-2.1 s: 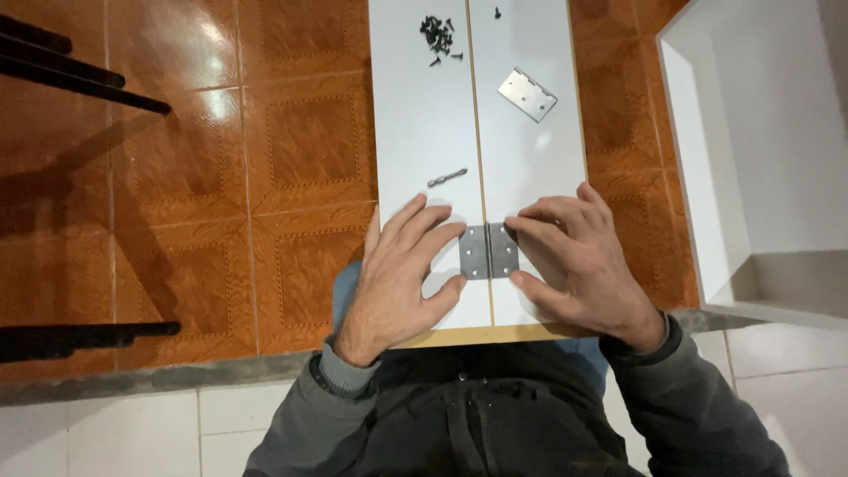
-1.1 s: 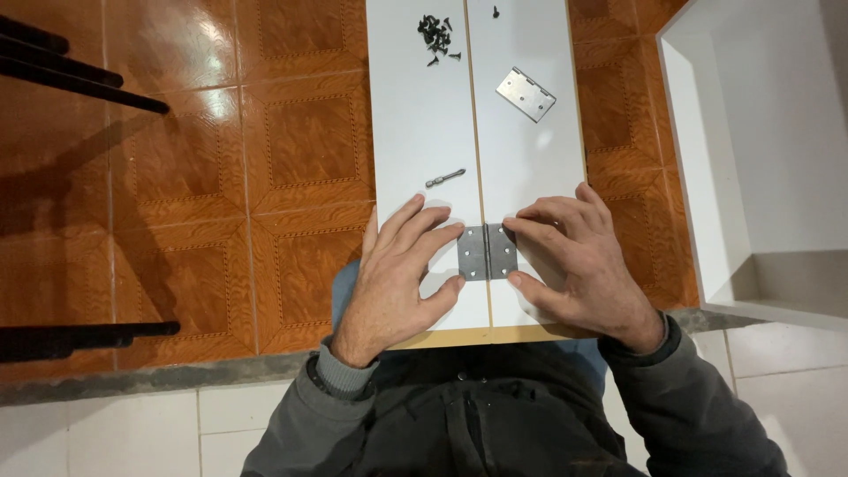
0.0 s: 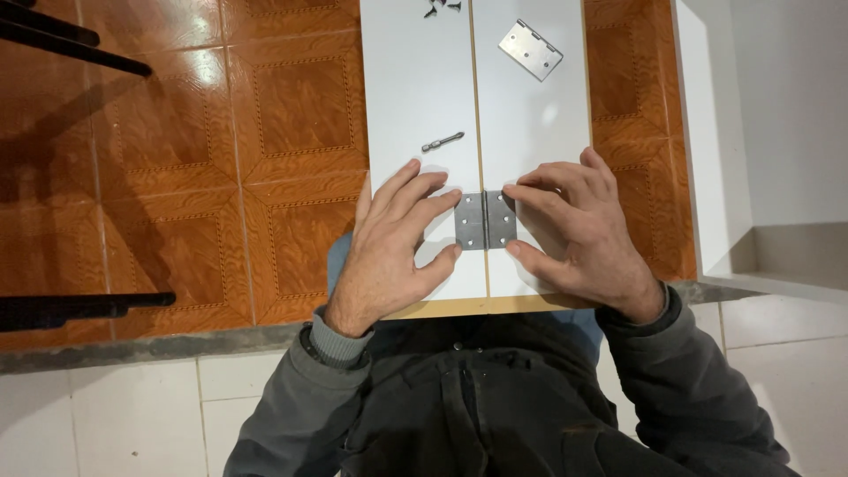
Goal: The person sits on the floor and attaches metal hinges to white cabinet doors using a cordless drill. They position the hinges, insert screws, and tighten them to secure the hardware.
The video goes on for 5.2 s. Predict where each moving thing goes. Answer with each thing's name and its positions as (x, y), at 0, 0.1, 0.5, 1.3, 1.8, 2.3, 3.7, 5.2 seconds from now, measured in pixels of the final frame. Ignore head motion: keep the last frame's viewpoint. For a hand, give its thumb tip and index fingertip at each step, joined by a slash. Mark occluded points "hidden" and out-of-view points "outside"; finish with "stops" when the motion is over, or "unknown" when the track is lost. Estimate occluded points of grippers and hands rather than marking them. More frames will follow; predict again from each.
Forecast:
blue and black cordless drill: hidden hidden hidden hidden hidden hidden (792, 180) (593, 225)
right hand: (512, 252)/(507, 195) (512, 252)/(507, 195) (510, 254)/(507, 196) (512, 254)/(507, 195) (535, 242)/(539, 186) (552, 219)/(561, 197) (680, 264)/(698, 233) (617, 296)/(645, 270)

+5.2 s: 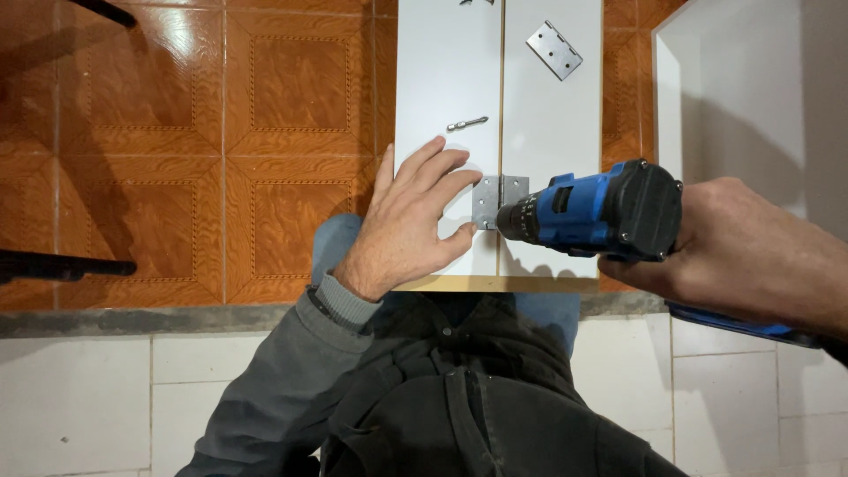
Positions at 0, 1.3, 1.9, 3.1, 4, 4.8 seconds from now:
blue and black cordless drill: (603, 215) (604, 216) (585, 203) (576, 199) (562, 197) (594, 154)
right hand: (621, 279)/(644, 259) (631, 277)/(644, 259) (627, 262)/(652, 251) (627, 252)/(648, 245) (607, 249)/(634, 241) (633, 218)/(657, 212)

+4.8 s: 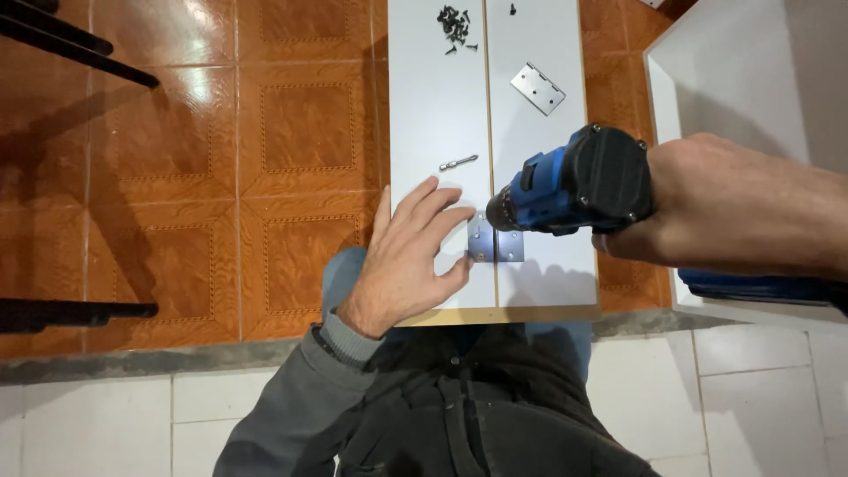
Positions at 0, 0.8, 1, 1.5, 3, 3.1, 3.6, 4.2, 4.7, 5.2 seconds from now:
blue and black cordless drill: (579, 184) (566, 179) (564, 181) (565, 180) (560, 184) (558, 184) (558, 184) (553, 184) (550, 185) (546, 185)
right hand: (622, 245)/(647, 237) (610, 232)/(643, 236) (612, 233)/(643, 236) (607, 233)/(644, 238) (601, 237)/(636, 238) (600, 236)/(634, 236) (601, 234)/(635, 236) (600, 230)/(627, 236) (605, 225)/(625, 231) (606, 223)/(627, 234)

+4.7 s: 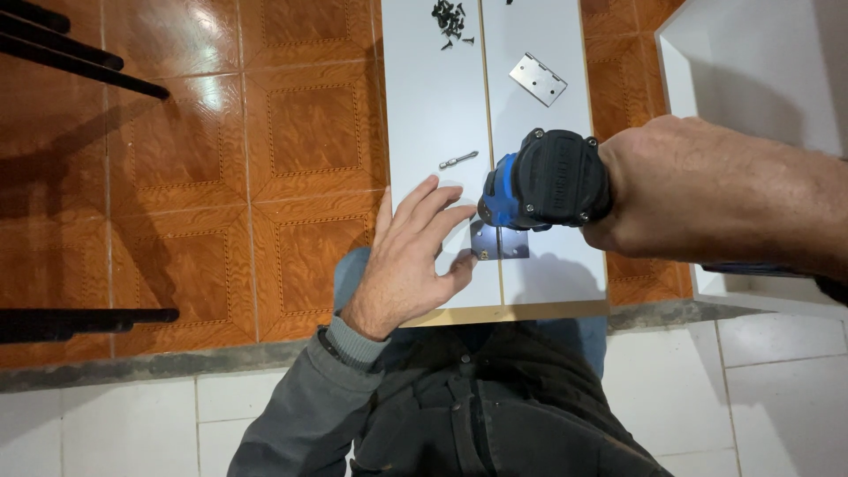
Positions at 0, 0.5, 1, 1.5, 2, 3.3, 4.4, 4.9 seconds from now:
blue and black cordless drill: (547, 182) (544, 181) (541, 178) (647, 153) (732, 244) (722, 295) (698, 287) (699, 297)
thin drill bit: hidden hidden hidden hidden (665, 181) (695, 210) (668, 208) (677, 215)
left hand: (465, 263)/(470, 211) (465, 264)/(470, 212) (465, 265)/(469, 211) (470, 262)/(470, 210) (467, 265)/(469, 212) (468, 261)/(469, 208) (469, 260)/(470, 207) (464, 249)/(449, 185)
right hand: (605, 221)/(628, 226) (607, 219)/(630, 229) (595, 215)/(623, 223) (663, 220)/(672, 188) (697, 272)/(713, 271) (677, 286)/(687, 280) (658, 281)/(661, 274) (657, 288)/(669, 282)

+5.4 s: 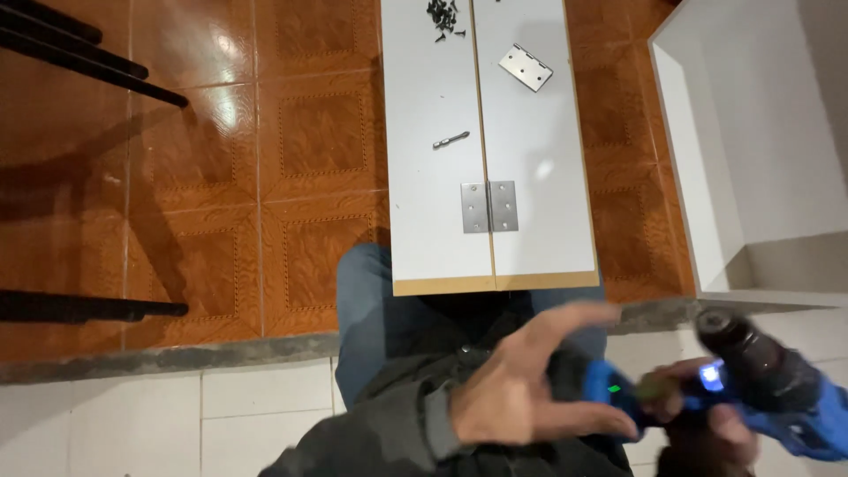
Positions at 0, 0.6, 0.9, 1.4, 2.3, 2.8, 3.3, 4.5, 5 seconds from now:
blue and black cordless drill: (775, 391) (611, 356) (604, 355) (607, 343) (618, 328) (619, 329) (624, 331) (572, 326) (585, 327)
silver screwdriver bit: (450, 139) (450, 139) (450, 139) (450, 139) (450, 139) (450, 139) (472, 133) (505, 294) (528, 300)
thin drill bit: (611, 255) (536, 332) (544, 332) (549, 318) (493, 187) (460, 108) stops
left hand: (614, 438)/(599, 322) (623, 398)/(600, 373) (622, 381)/(597, 361) (631, 372)/(608, 336) (462, 102)/(448, 98) (458, 115)/(452, 112) (476, 145)/(470, 132) (497, 295)/(516, 291) (522, 302)/(533, 293)
right hand: (722, 409)/(676, 371) (602, 384)/(545, 349) (597, 382)/(544, 352) (603, 374)/(550, 356) (610, 363)/(563, 337) (608, 365)/(560, 341) (611, 363)/(559, 331) (573, 361)/(537, 368) (579, 368)/(536, 348)

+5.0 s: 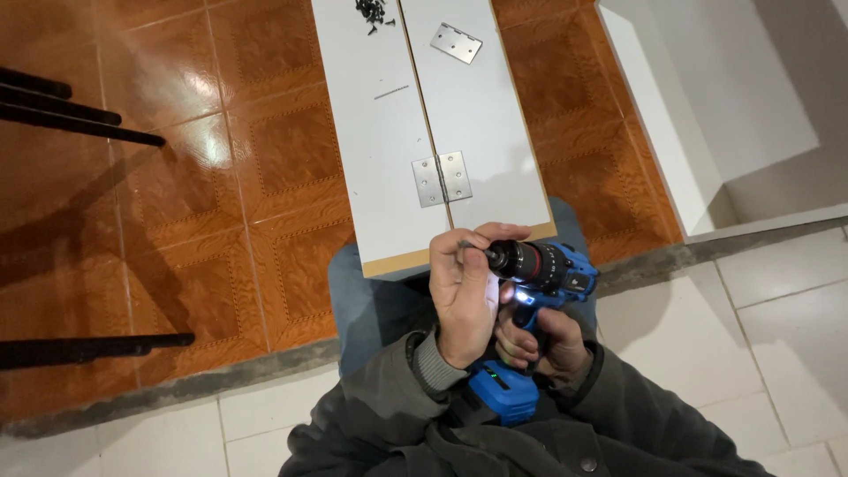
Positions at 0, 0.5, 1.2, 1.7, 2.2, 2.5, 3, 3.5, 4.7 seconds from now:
blue and black cordless drill: (546, 272) (552, 276) (542, 276) (549, 276) (547, 277) (541, 271) (539, 287) (568, 300) (712, 244)
silver screwdriver bit: (474, 248) (478, 253) (474, 259) (475, 248) (482, 261) (493, 256) (542, 259) (576, 270) (604, 191)
left hand: (470, 252)/(479, 241) (482, 256)/(485, 246) (478, 268)/(486, 250) (479, 258)/(479, 241) (505, 310)/(486, 218) (559, 290)/(526, 211) (592, 284)/(574, 269) (635, 311)/(614, 266) (378, 86)/(372, 84)
right hand: (546, 311)/(505, 301) (543, 315)/(517, 317) (533, 311)/(504, 309) (535, 318)/(502, 305) (536, 325)/(505, 315) (538, 321)/(516, 329) (557, 326)/(543, 329) (571, 324)/(550, 322) (675, 285)/(669, 263)

